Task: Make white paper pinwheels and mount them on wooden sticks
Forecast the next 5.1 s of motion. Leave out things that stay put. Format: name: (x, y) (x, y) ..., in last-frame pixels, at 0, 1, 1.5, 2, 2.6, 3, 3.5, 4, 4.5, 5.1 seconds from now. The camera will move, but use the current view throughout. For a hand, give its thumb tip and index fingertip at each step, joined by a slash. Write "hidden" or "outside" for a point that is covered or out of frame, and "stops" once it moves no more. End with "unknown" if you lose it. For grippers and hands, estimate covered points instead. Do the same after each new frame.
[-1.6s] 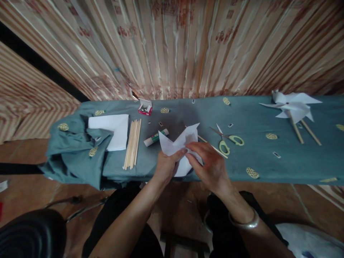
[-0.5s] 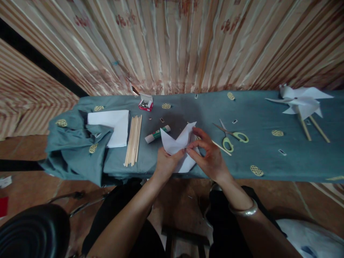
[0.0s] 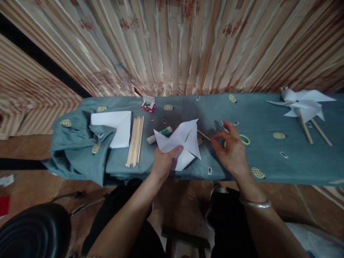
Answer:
white paper pinwheel: (181, 145) (187, 149) (183, 150) (183, 148) (179, 143) (172, 138) (174, 140) (176, 141) (184, 144) (184, 146)
left hand: (184, 146)/(178, 142) (188, 151)/(184, 146) (187, 151)/(184, 146) (188, 148)/(185, 144) (180, 145)/(175, 140) (174, 140)/(168, 136) (175, 143)/(170, 138) (178, 142)/(173, 136) (185, 145)/(182, 142) (185, 147)/(183, 143)
right hand: (212, 139)/(211, 140) (204, 147)/(196, 143) (198, 153)/(186, 148) (196, 155)/(188, 149) (216, 144)/(209, 132) (216, 143)/(211, 142) (209, 142)/(208, 141) (213, 143)/(209, 141) (192, 150)/(188, 151) (189, 150)/(189, 151)

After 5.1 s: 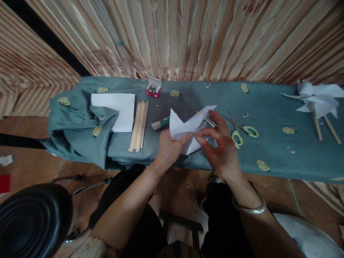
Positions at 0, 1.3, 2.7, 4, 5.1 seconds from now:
right hand: (197, 137)/(196, 138) (198, 138)/(197, 138) (199, 137)/(199, 138) (197, 140)/(202, 125) (196, 139)/(199, 128)

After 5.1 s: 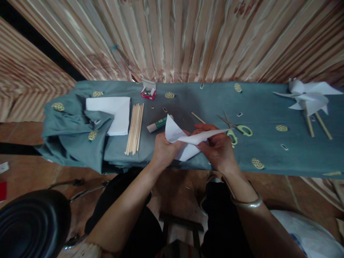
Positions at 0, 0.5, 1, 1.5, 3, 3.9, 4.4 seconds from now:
white paper pinwheel: (188, 140) (186, 138) (188, 138) (208, 134) (220, 190) (214, 189) (213, 185)
wooden stick: (201, 120) (201, 120) (201, 120) (201, 120) (199, 133) (186, 139) (190, 133)
small metal thumbtack: hidden hidden hidden (211, 137) (215, 195) (209, 193) (206, 189)
left hand: (190, 139)/(187, 136) (189, 139)/(187, 136) (191, 139)/(188, 135) (188, 128)/(193, 128) (209, 144)/(209, 146) (188, 147)/(189, 128) (183, 145)/(190, 136)
right hand: (190, 140)/(193, 129) (190, 141)/(192, 132) (191, 140)/(194, 130) (211, 138)/(215, 130) (231, 186)/(222, 167) (225, 184)/(219, 167) (223, 183)/(222, 166)

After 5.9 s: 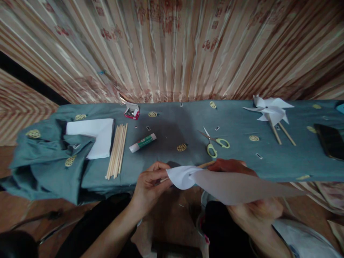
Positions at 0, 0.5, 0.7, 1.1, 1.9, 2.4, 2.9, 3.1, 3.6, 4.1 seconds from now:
white paper pinwheel: (198, 178) (199, 177) (199, 176) (198, 176) (188, 191) (179, 202) (191, 179) (192, 177) (196, 176) (195, 176)
wooden stick: (201, 166) (201, 164) (202, 164) (193, 162) (175, 161) (170, 159) (189, 164) (193, 163) (201, 163) (201, 164)
left hand: (177, 180)/(176, 177) (173, 176)/(176, 175) (172, 176)/(176, 176) (173, 174)/(175, 174) (170, 166)/(171, 165) (167, 166)/(167, 164) (174, 177)/(170, 187) (175, 178)/(170, 190) (177, 180)/(171, 187) (178, 181)/(175, 178)

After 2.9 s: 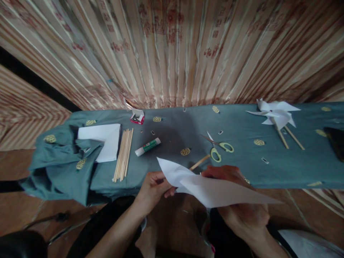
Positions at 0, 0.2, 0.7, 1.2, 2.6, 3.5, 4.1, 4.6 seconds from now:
white paper pinwheel: (195, 183) (196, 181) (199, 179) (199, 179) (201, 173) (185, 173) stops
wooden stick: (193, 168) (197, 167) (205, 167) (205, 167) (205, 165) (173, 213) (175, 216) (176, 216)
left hand: (178, 181)/(174, 190) (179, 181)/(175, 193) (181, 183)/(176, 190) (182, 184)/(179, 182) (182, 181)/(178, 179) (185, 209)/(178, 202) (180, 205)/(181, 204) (182, 205)/(182, 204)
right hand: (211, 186)/(205, 176) (216, 183)/(209, 173) (218, 180)/(212, 171) (218, 183)/(213, 171) (214, 173)/(214, 163) (189, 174)/(187, 167) stops

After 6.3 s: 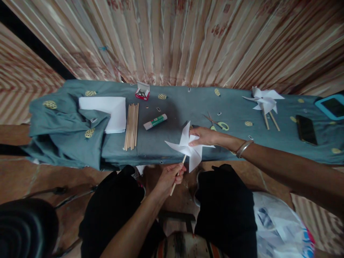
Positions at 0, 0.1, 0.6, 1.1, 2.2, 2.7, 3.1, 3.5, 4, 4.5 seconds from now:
wooden stick: (180, 171) (179, 169) (178, 170) (179, 170) (187, 172) (178, 170) (188, 172) (187, 172) (181, 170) (188, 170)
left hand: (186, 163)/(184, 171) (185, 163)/(183, 171) (184, 163)/(183, 171) (185, 163)/(183, 172) (190, 165)/(191, 175) (184, 163)/(183, 172) (191, 164)/(192, 175) (189, 165)/(193, 173) (184, 171)/(186, 180) (191, 172)/(195, 180)

